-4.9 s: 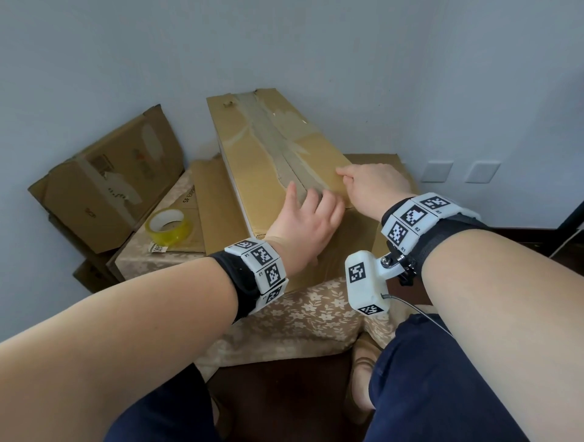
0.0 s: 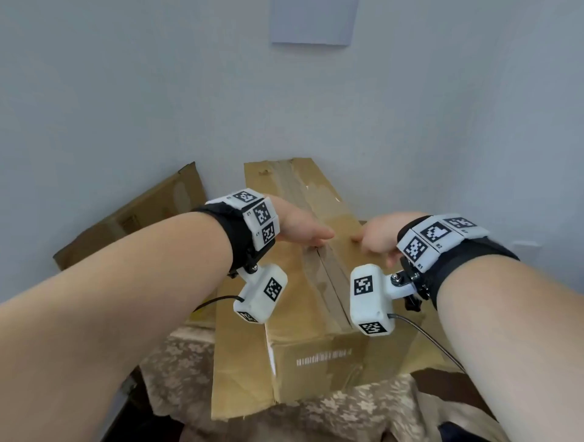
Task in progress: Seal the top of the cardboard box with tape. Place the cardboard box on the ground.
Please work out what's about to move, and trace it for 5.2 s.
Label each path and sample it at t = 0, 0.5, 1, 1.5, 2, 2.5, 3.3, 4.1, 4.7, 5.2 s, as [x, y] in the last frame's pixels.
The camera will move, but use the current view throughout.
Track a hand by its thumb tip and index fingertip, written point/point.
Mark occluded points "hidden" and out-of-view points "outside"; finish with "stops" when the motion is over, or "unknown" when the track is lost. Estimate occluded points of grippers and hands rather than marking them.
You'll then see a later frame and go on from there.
long cardboard box with white stripe: hidden [309, 282] [317, 279] [339, 271] [343, 261] [352, 281] [395, 299] [420, 282] [430, 283] [469, 137]

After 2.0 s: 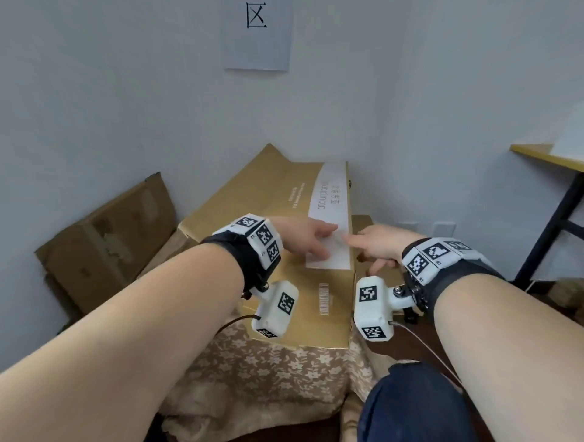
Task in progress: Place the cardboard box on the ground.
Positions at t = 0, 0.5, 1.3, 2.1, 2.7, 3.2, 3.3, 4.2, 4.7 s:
long cardboard box with white stripe: [287, 228] [295, 243] [326, 250] [342, 236] [353, 240] [357, 132] [361, 130] [511, 222] [504, 239]
left hand: [326, 259]/[330, 227] [222, 210]/[212, 220] [317, 245]/[298, 241] [273, 229]/[288, 225] [258, 245]/[271, 239] [249, 196]/[257, 193] [246, 193]/[256, 191] [372, 238]/[391, 214] [405, 257]/[413, 243]
right hand: [341, 233]/[357, 237] [367, 239]/[360, 237] [363, 220]/[364, 245] [372, 230]/[378, 203] [362, 251]/[359, 247] [361, 206]/[347, 201] [365, 204]/[349, 199] [477, 261]/[471, 260] [475, 273]/[474, 271]

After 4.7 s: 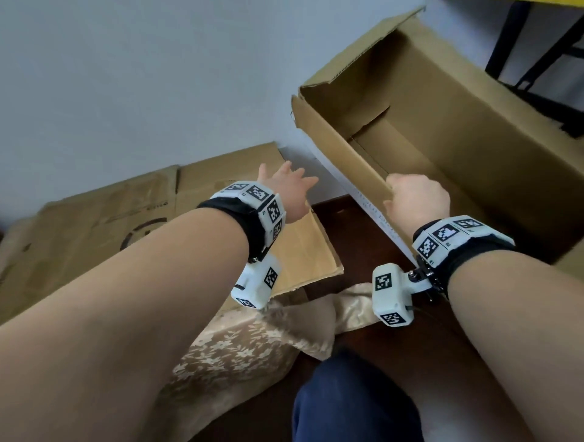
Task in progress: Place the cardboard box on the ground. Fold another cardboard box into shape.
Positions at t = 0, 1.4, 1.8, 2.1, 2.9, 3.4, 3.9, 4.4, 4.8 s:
long cardboard box with white stripe: [429, 141] [398, 155] [391, 159] [382, 176] [381, 198] [375, 184] stops
small blue cutter: hidden hidden hidden hidden hidden hidden [280, 195] [204, 254] [204, 276]
left hand: [306, 203]/[315, 176] [357, 181]/[352, 184] [360, 189]/[356, 191] [357, 197]/[356, 197] [342, 203]/[337, 202] [339, 168]/[334, 171] [200, 199]/[209, 192] [84, 300]/[99, 288] [105, 335]/[101, 305]
right hand: [397, 199]/[395, 198] [413, 190]/[402, 187] [414, 192]/[403, 190] [406, 194]/[403, 190] [381, 229]/[379, 229] [370, 190]/[371, 198] [268, 204]/[284, 214] [187, 269]/[197, 272] [187, 310]/[195, 277]

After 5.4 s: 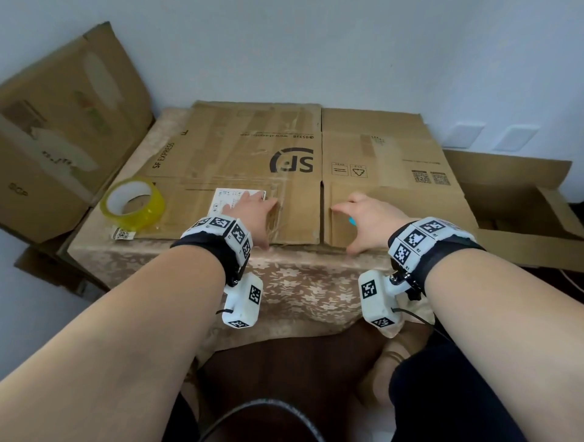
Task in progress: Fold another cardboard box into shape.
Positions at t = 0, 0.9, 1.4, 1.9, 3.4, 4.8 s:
SF Express cardboard box: [319, 178] [319, 178] [325, 174] [328, 171] [319, 114] [362, 84]
yellowish roll of packing tape: [133, 202] [129, 203] [71, 218] [78, 219] hidden [94, 228]
small blue cutter: [352, 221] [287, 213] hidden hidden hidden hidden
left hand: [266, 250]/[275, 197] [144, 227]/[144, 219] [105, 241]/[95, 250] [102, 232]/[98, 234] [116, 83]/outside unknown
right hand: [348, 254]/[332, 205] [272, 234]/[271, 209] [274, 249]/[256, 206] [274, 251]/[259, 208] [408, 45]/[402, 51] unknown

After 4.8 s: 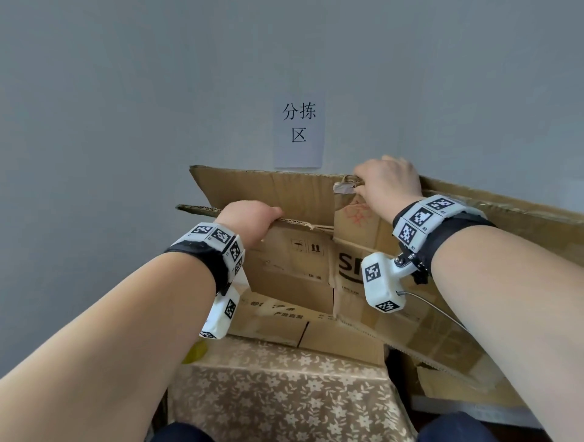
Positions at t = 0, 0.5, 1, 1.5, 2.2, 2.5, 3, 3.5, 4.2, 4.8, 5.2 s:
SF Express cardboard box: [347, 264] [337, 278] [330, 289] [324, 312] [326, 335] [324, 336] [325, 338] [324, 338] [323, 334] [317, 316] [304, 294]
small blue cutter: hidden hidden hidden hidden [364, 343] [362, 366] [363, 374] [363, 369] [362, 361] hidden hidden
left hand: [260, 217]/[276, 217] [272, 208]/[285, 211] [279, 231]/[290, 235] [286, 252]/[290, 257] [303, 327]/[301, 305] [313, 388]/[308, 346] [288, 411]/[303, 362] [291, 414]/[300, 365] [288, 403]/[295, 357] [274, 383]/[275, 328] [250, 303]/[270, 269]
right hand: [358, 181]/[363, 183] [371, 191]/[371, 175] [367, 248]/[364, 211] [349, 301]/[348, 285] [350, 356]/[351, 333] [346, 390]/[348, 356] [360, 404]/[347, 363] [367, 404]/[346, 367] [355, 366]/[347, 351] [365, 321]/[363, 320] [363, 270]/[365, 269]

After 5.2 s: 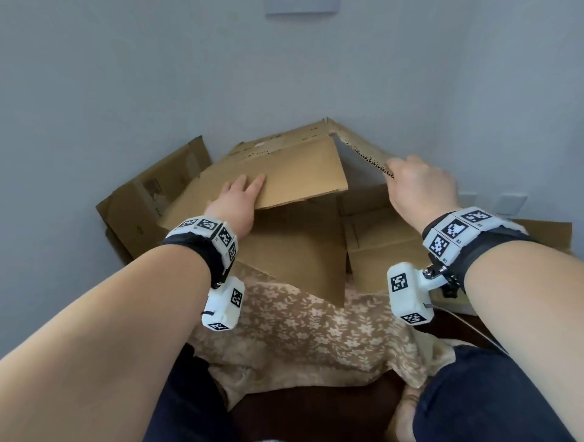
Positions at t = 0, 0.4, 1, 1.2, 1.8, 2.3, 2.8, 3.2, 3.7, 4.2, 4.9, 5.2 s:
SF Express cardboard box: [306, 205] [314, 169] [312, 186] [318, 186] [330, 179] [325, 184] [319, 183] [316, 189] [320, 187] [321, 177] [326, 183] [326, 183]
left hand: [236, 217]/[260, 172] [242, 113]/[267, 63] [272, 162]/[295, 111] [286, 171]/[309, 121] [304, 175]/[311, 146] [297, 200]/[312, 163] [306, 258]/[317, 223] [308, 308]/[311, 266] [296, 290]/[308, 265] [316, 220]/[312, 201] [328, 298]/[331, 267] [323, 303]/[331, 271]
right hand: [392, 174]/[394, 172] [413, 102]/[420, 111] [401, 180]/[415, 199] [412, 181]/[428, 200] [421, 203]/[436, 212] [403, 230]/[419, 242] [398, 254]/[407, 264] [394, 264]/[406, 278] [401, 275]/[410, 286] [407, 227]/[416, 249] [406, 230]/[412, 247] [406, 231]/[412, 246]

